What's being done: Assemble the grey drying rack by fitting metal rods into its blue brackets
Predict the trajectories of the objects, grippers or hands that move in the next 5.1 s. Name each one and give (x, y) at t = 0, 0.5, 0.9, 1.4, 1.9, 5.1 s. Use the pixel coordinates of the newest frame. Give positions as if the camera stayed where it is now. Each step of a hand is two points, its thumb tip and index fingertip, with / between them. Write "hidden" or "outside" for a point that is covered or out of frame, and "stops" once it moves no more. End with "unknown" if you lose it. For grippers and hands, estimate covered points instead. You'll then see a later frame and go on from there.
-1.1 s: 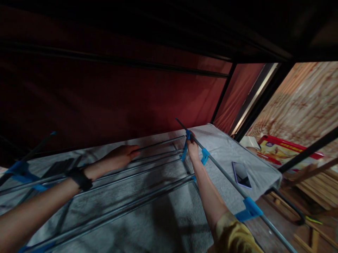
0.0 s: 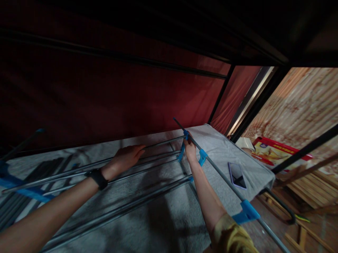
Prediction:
grey drying rack with blue brackets: (135, 197) (136, 197) (134, 199) (137, 199) (134, 203) (129, 203)
grey metal rod: (110, 160) (109, 156) (123, 153) (125, 152) (127, 154) (116, 154)
left hand: (143, 151)/(145, 148) (144, 150)/(146, 146) (143, 153)/(146, 149) (83, 164)/(91, 164) (31, 180)/(34, 178) (19, 161)/(8, 148)
right hand: (184, 139)/(183, 133) (185, 140)/(183, 135) (184, 137)/(183, 138) stops

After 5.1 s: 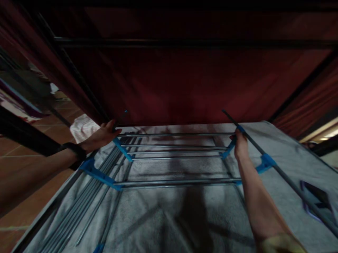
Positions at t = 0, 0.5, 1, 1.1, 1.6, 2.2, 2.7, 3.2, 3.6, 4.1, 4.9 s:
left hand: (121, 127)/(117, 118) (183, 154)/(194, 150) (188, 149)/(197, 146) (188, 149)/(197, 145) (189, 147)/(197, 144) (189, 146)/(197, 142) (189, 162)/(194, 157) (189, 160)/(195, 158) (190, 159)/(196, 157) (192, 159)/(195, 159) unknown
right hand: (238, 128)/(236, 134) (239, 132)/(235, 131) (229, 149)/(231, 142) (228, 148)/(230, 142) (230, 146)/(229, 145) (230, 144)/(228, 145) (227, 152)/(227, 149) (227, 154)/(227, 151) stops

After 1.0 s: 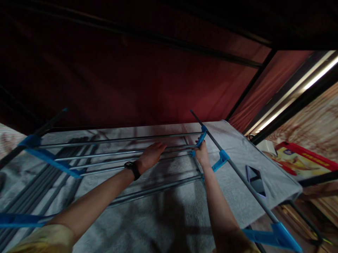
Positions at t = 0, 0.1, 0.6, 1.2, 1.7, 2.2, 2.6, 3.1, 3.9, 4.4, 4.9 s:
grey drying rack with blue brackets: (145, 184) (144, 184) (144, 185) (143, 184) (144, 185) (145, 186) (146, 186) (147, 185) (152, 186) (150, 187) (145, 187)
left hand: (156, 154)/(167, 148) (156, 154)/(166, 148) (158, 151)/(166, 147) (157, 150)/(166, 145) (160, 166)/(165, 160) (159, 164)/(166, 161) (160, 163)/(167, 160) (163, 163)/(166, 162) unknown
right hand: (195, 149)/(197, 141) (195, 148)/(197, 142) (197, 145)/(196, 145) (197, 144)/(195, 145) (195, 151)/(194, 149) stops

